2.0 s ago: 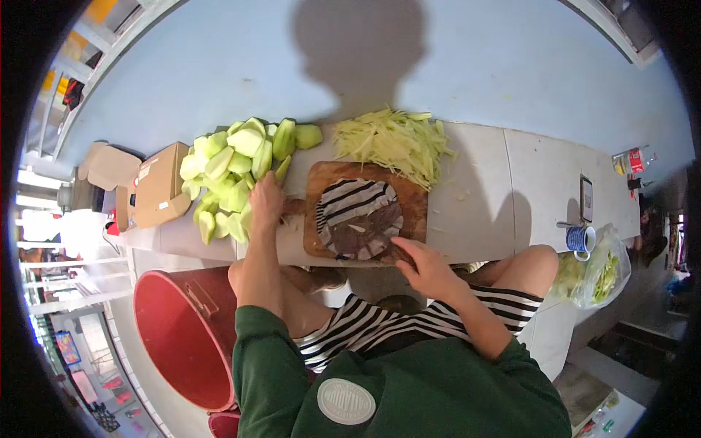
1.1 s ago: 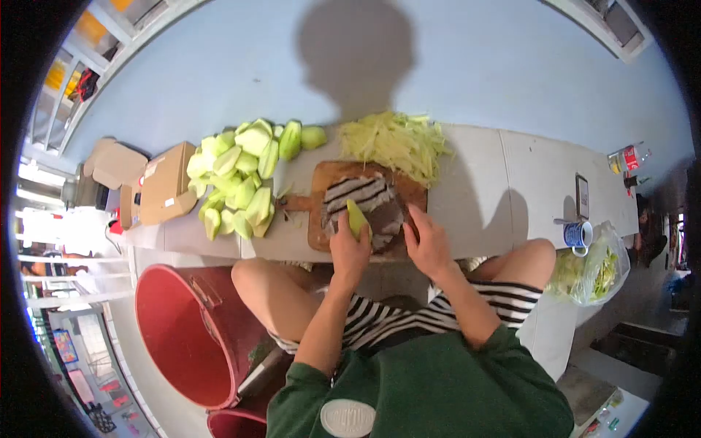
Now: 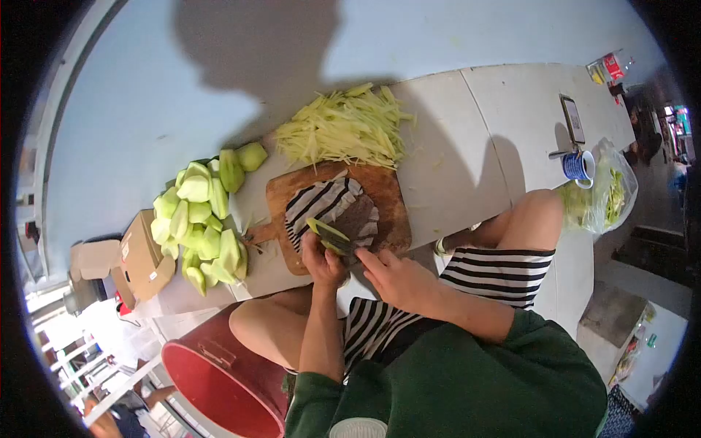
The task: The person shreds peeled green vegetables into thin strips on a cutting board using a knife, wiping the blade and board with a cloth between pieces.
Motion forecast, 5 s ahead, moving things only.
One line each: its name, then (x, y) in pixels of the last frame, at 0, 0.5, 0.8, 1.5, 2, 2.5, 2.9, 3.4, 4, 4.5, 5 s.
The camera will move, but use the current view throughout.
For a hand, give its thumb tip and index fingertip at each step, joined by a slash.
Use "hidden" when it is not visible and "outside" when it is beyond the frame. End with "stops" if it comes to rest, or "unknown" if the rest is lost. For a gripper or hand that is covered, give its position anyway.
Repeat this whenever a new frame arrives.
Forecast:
peeled green vegetable piece: (326, 230) (326, 229) (324, 226) (327, 231) (329, 233) (328, 233) (329, 235) (327, 235) (333, 237) (333, 236) (341, 221)
right hand: (370, 279)/(362, 250) (373, 285)/(362, 256) (359, 269)/(359, 248) (363, 276)/(360, 254) (353, 270)/(359, 254) (353, 266)/(358, 253) (353, 266)/(359, 253) (354, 271)/(362, 258) (354, 268)/(362, 258) (353, 269)/(359, 260) (351, 261)/(357, 254)

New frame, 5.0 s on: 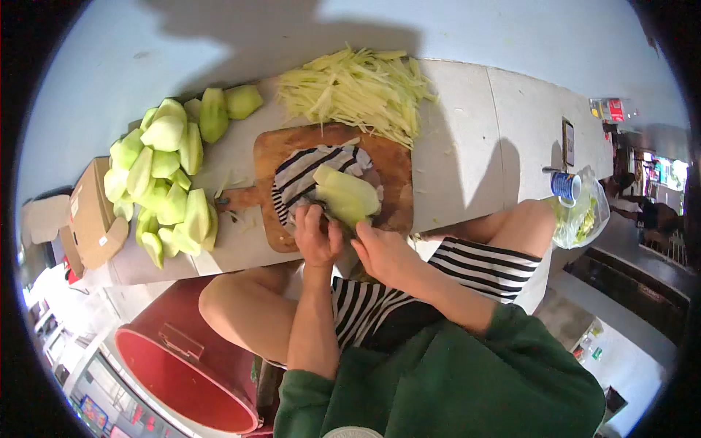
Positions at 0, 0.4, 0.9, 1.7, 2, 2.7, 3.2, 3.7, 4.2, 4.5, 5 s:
cleaver knife: (337, 217) (343, 215) (448, 208) (456, 214) (457, 216) (455, 212) (450, 212) (433, 237) (361, 209) (319, 216) (328, 200)
peeled green vegetable piece: (347, 197) (353, 192) (363, 198) (353, 203) (344, 200) (351, 200) (343, 207) (332, 213) (326, 207) (320, 189) (317, 196)
left hand: (336, 221)/(321, 204) (334, 214)/(323, 203) (390, 226)/(378, 198) (337, 209)/(301, 186) (321, 206)/(292, 192) (372, 202)/(349, 178) (355, 212)/(348, 190) (334, 230)/(320, 207) (337, 236)/(338, 217) (341, 230)/(340, 218) (340, 231)/(338, 222)
right hand: (355, 245)/(364, 238) (362, 238)/(374, 231) (459, 229)/(462, 238) (459, 240)/(464, 239) (460, 243)/(464, 239) (458, 242)/(460, 232) (455, 242)/(461, 238) (437, 265)/(441, 236) (372, 228)/(376, 206) (360, 240)/(369, 222) (360, 226)/(371, 211)

